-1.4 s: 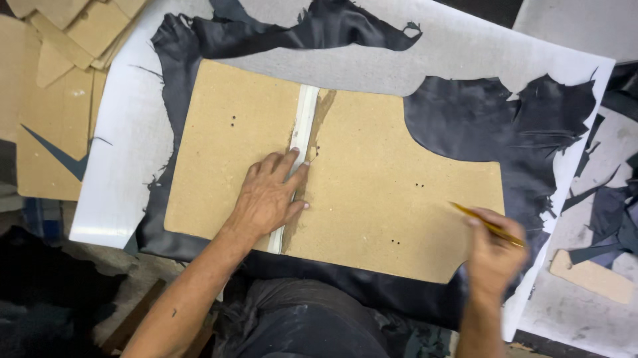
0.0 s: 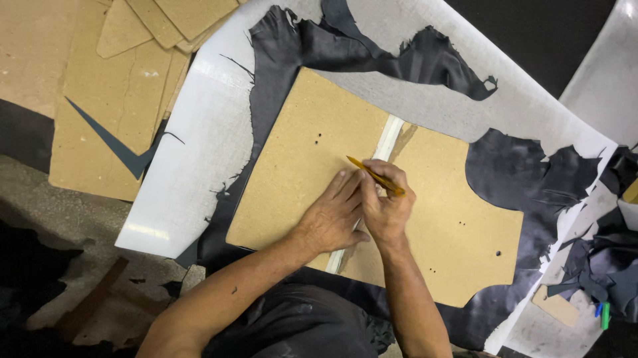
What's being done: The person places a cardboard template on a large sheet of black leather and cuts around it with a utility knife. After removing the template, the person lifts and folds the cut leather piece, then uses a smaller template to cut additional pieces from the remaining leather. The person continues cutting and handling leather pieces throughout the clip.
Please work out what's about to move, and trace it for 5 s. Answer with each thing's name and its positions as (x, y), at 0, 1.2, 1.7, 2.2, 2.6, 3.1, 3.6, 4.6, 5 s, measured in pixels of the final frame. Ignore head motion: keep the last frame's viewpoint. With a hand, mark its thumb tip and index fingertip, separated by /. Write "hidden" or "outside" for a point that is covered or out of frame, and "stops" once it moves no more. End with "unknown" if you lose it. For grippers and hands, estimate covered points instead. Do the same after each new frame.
large taped cardboard template: (384, 204) (384, 204) (386, 199) (447, 50) (412, 31) hidden hidden hidden hidden
yellow pen: (377, 177) (437, 237) (375, 292) (382, 293) (421, 297) (459, 285) (483, 291) (473, 294) (476, 296)
cut black leather panel: hidden hidden hidden (396, 205) (396, 205) (387, 195) (388, 203) (383, 212) (388, 212)
left hand: (365, 241)/(367, 190) (385, 175)/(388, 134) (422, 138)/(417, 123) (360, 61)/(346, 45) (263, 209)/(256, 186) (241, 194)/(230, 185) (225, 190)/(227, 185) (288, 225)/(250, 185) (296, 230)/(253, 182)
right hand: (363, 173)/(374, 168) (427, 233)/(423, 225) (373, 288)/(384, 272) (381, 290)/(388, 276) (420, 296)/(427, 286) (437, 282)/(457, 290) (460, 288)/(465, 297) (456, 289)/(460, 291) (460, 287)/(463, 292)

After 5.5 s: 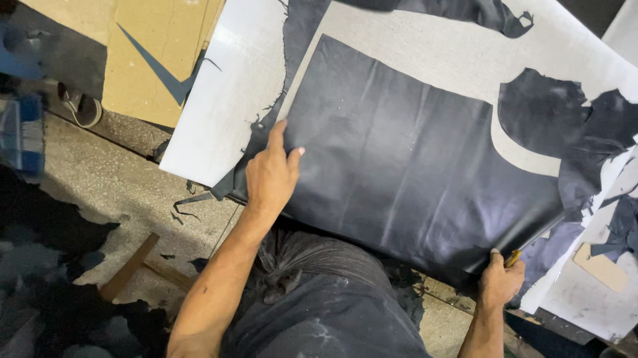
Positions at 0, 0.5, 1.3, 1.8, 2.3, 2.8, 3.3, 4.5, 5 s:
yellow pen: (512, 259) (510, 261) (496, 261) (490, 260) (490, 257) (490, 256) (493, 256) (494, 257) (511, 258)
cut black leather panel: (414, 164) (413, 178) (423, 183) (438, 185) (438, 182) (432, 180) (432, 180) (428, 181) (437, 183)
left hand: (304, 150)/(283, 122) (303, 184)/(302, 158) (320, 179)/(314, 164) (353, 169)/(354, 150) (334, 189)/(341, 170) (312, 175)/(312, 155) (319, 194)/(298, 143) (314, 178)/(301, 154) (338, 187)/(340, 176)
right hand: (495, 246)/(505, 256) (495, 247)/(497, 257) (483, 251)/(487, 261) (480, 246)/(482, 261) (479, 247)/(483, 258) (479, 246)/(482, 259) (478, 245)/(482, 259) (480, 248)/(482, 260) (500, 249)/(512, 261)

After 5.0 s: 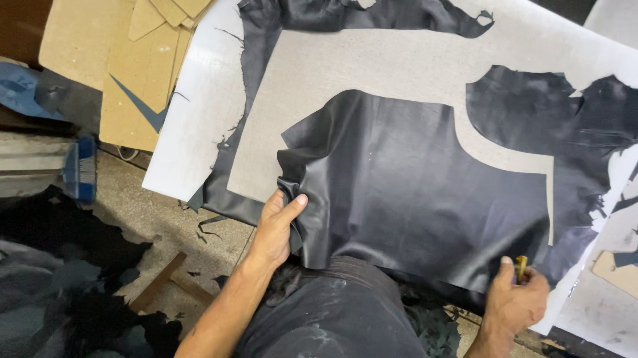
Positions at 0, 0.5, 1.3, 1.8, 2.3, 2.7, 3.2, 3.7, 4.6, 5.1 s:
yellow pen: (520, 268) (423, 192) (442, 188) (432, 162) (422, 150) (402, 158) (395, 181) (386, 197) (508, 269) (630, 197)
cut black leather panel: (414, 189) (457, 201) (478, 193) (472, 192) (452, 194) (449, 189) (470, 193) (468, 196) (401, 195) (394, 176)
left hand: (304, 197)/(308, 187) (382, 210)/(391, 208) (417, 155)/(406, 179) (402, 163)/(397, 184) (351, 157)/(361, 154) (356, 159)/(363, 169) (375, 159)/(375, 180) (372, 164)/(375, 182) (262, 180)/(251, 156) (272, 117)/(282, 85)
right hand: (505, 259)/(522, 273) (411, 180)/(410, 178) (428, 160)/(423, 185) (419, 144)/(421, 170) (399, 138)/(396, 146) (385, 148)/(391, 169) (392, 143)/(402, 171) (408, 142)/(408, 171) (484, 262)/(505, 278) (594, 183)/(597, 182)

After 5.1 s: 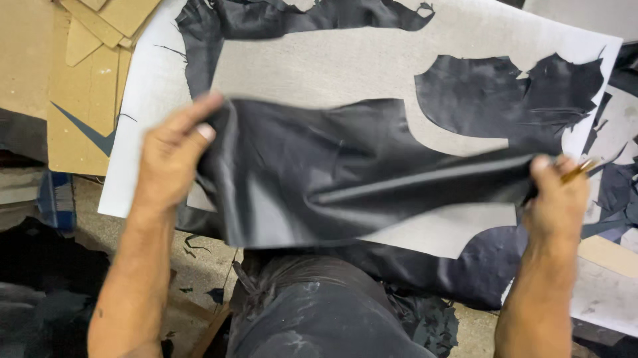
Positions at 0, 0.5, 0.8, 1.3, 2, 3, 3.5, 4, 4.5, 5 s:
yellow pen: (576, 171) (522, 178) (496, 181) (454, 215) (444, 244) (465, 239) (466, 229) (460, 231) (445, 234) (429, 252)
cut black leather panel: (349, 174) (404, 106) (357, 123) (354, 127) (342, 142) (343, 144) (343, 144) (342, 146) (342, 148) (337, 157)
left hand: (211, 130)/(217, 97) (351, 252)/(342, 196) (286, 199)/(282, 188) (292, 196)/(282, 203) (352, 201)/(341, 165) (396, 212)/(398, 162) (385, 304)/(396, 296) (274, 223)/(261, 214) (280, 227)/(270, 231) (263, 239)/(257, 234)
right hand: (543, 160)/(546, 159) outside (481, 184)/(483, 178) (433, 213)/(438, 225) (420, 242)/(426, 242) (437, 234)/(441, 235) (437, 223)/(440, 226) (435, 223)/(435, 224) (423, 234)/(427, 241) (406, 252)/(412, 255)

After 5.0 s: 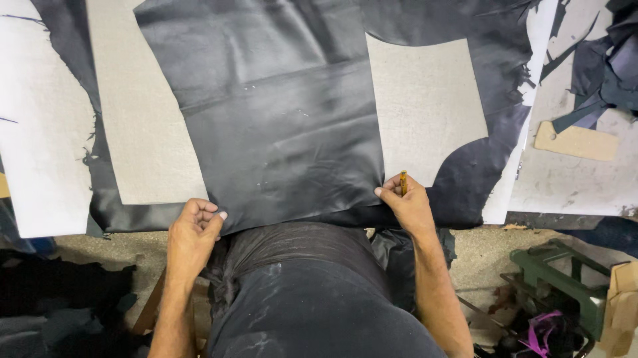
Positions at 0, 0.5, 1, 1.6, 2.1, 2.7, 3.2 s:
yellow pen: (403, 184) (407, 180) (356, 173) (315, 154) (307, 153) (436, 130) (420, 139)
cut black leather panel: (279, 104) (277, 85) (275, 88) (274, 89) (272, 85) (276, 87) (275, 94)
left hand: (224, 214)/(216, 211) (224, 206)/(217, 202) (226, 204)/(224, 201) stops
right hand: (379, 190)/(386, 191) (382, 187)/(387, 183) (360, 170)/(349, 160) (327, 149)/(332, 156) (325, 144)/(333, 152) (432, 138)/(441, 127) (419, 143)/(426, 136)

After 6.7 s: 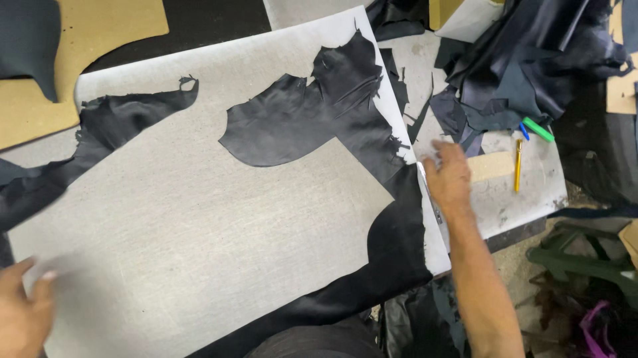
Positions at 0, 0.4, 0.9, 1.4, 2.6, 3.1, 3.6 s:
ragged black leather hide remnant: (319, 114) (315, 110) (284, 193) (267, 220) (211, 240) (211, 240) (237, 237)
left hand: (64, 267)/(42, 257) (241, 140)/(216, 141) (190, 228)/(178, 227) (253, 234)/(235, 207) (192, 257)/(169, 217) outside outside
right hand: (425, 154)/(435, 140) (388, 172)/(398, 166) (379, 253)/(381, 248) (303, 146)/(324, 134) unknown

